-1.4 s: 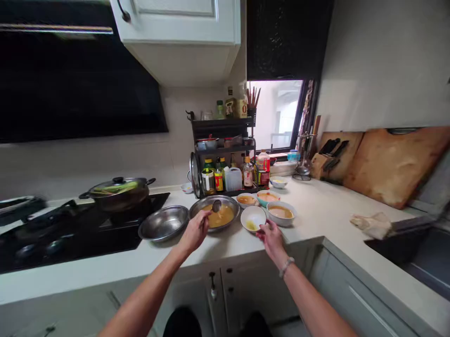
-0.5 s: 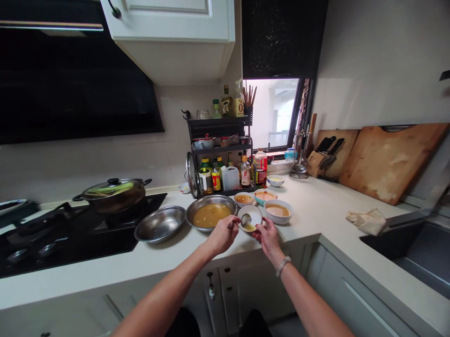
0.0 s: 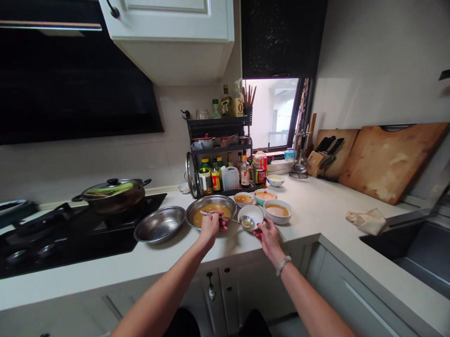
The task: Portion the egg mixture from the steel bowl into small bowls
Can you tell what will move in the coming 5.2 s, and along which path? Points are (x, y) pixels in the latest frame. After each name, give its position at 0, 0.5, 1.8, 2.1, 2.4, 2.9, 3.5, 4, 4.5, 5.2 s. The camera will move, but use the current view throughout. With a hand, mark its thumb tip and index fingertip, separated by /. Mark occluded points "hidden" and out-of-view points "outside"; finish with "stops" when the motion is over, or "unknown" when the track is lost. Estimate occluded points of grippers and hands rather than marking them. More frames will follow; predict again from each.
steel ladle: (229, 219) (211, 209) (236, 222) (235, 219) (229, 217) (206, 210) (202, 215) (199, 214) (212, 214) (277, 214)
left hand: (220, 214)/(222, 212) (202, 207)/(205, 204) (233, 226)/(240, 225) (228, 216)/(232, 217) (217, 213)/(221, 212) (194, 209)/(198, 207) (197, 217)/(203, 214) (194, 214)/(199, 213) (205, 212)/(208, 210) (276, 212)/(279, 212)
right hand: (257, 222)/(262, 218) (257, 222)/(262, 218) (256, 224)/(262, 217) (257, 223)/(262, 218) (257, 223)/(262, 218) (257, 223)/(262, 217) (258, 218)/(260, 219) (259, 220)/(261, 222) (255, 231)/(257, 227) (279, 224)/(279, 211)

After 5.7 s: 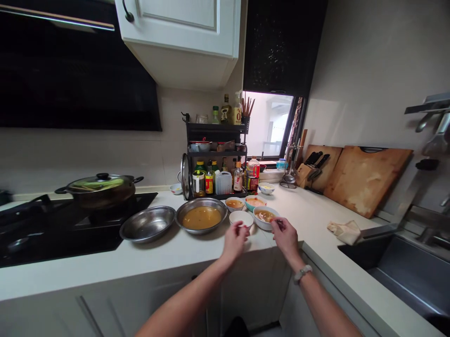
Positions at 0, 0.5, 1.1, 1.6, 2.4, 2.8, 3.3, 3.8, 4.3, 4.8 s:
steel ladle: (273, 222) (277, 220) (279, 221) (281, 221) (282, 219) (282, 217) (275, 212) (235, 211) (260, 207) (277, 220)
right hand: (271, 219)/(272, 220) (282, 220)/(277, 219) (286, 224)/(282, 220) (290, 220)/(290, 219) (290, 217)/(293, 216) (292, 216)/(294, 214) (282, 209)/(285, 208) (239, 208)/(240, 208) (266, 208)/(265, 207) (284, 218)/(283, 218)

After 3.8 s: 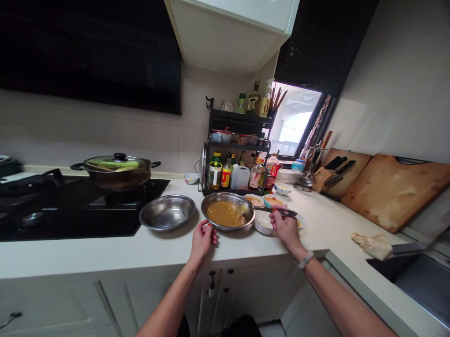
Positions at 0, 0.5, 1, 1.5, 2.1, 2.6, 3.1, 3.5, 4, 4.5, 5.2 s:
steel ladle: (267, 211) (296, 210) (310, 226) (320, 224) (280, 207) (260, 212) (309, 222) (315, 227) (318, 224) (283, 209) (298, 212)
right hand: (273, 209)/(271, 208) (305, 213)/(300, 211) (321, 225)/(317, 225) (335, 220)/(334, 221) (293, 203)/(292, 204) (269, 222)/(262, 218) (317, 224)/(312, 222) (330, 226)/(328, 225) (334, 221)/(333, 221) (296, 206)/(296, 206) (307, 216)/(303, 212)

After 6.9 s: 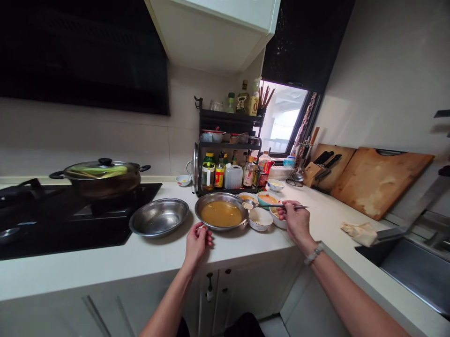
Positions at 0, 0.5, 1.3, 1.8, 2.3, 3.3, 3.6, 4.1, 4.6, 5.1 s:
steel ladle: (272, 206) (266, 206) (305, 222) (309, 219) (280, 207) (301, 216) (304, 221) (311, 220) (295, 211) (257, 207)
right hand: (284, 201)/(284, 202) (273, 213)/(269, 209) (317, 218)/(317, 220) (322, 215)/(324, 216) (291, 203)/(292, 205) (309, 216)/(307, 215) (313, 218)/(311, 219) (323, 217)/(323, 218) (309, 207)/(310, 208) (264, 208)/(260, 207)

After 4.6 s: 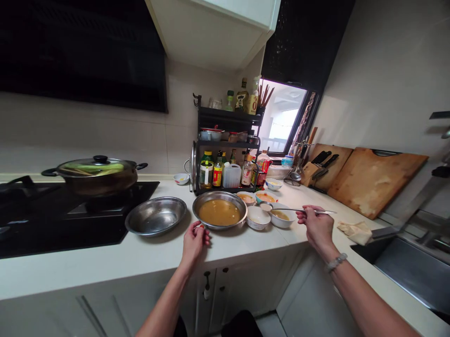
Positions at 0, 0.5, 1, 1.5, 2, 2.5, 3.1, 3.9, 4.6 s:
steel ladle: (292, 210) (255, 206) (298, 211) (302, 219) (308, 219) (301, 211) (257, 205) (301, 216) (308, 218)
right hand: (306, 206)/(307, 207) (261, 207)/(258, 206) (305, 210)/(302, 209) (312, 216)/(310, 217) (319, 214)/(320, 215) (311, 208)/(313, 208) (264, 205)/(262, 204) (308, 214)/(306, 214) (318, 213)/(321, 215)

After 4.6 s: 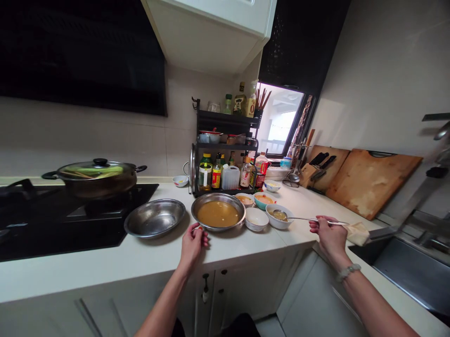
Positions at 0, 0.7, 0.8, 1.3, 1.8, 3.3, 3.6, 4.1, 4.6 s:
steel ladle: (306, 219) (284, 211) (274, 210) (251, 211) (297, 216) (304, 216) (296, 212) (258, 209) (265, 208)
right hand: (315, 214)/(318, 216) (293, 207)/(295, 207) (285, 205)/(287, 206) (258, 216)/(254, 212) (303, 213)/(301, 213) (314, 211)/(316, 213) (307, 208)/(308, 208) (266, 205)/(266, 207) (275, 209)/(272, 208)

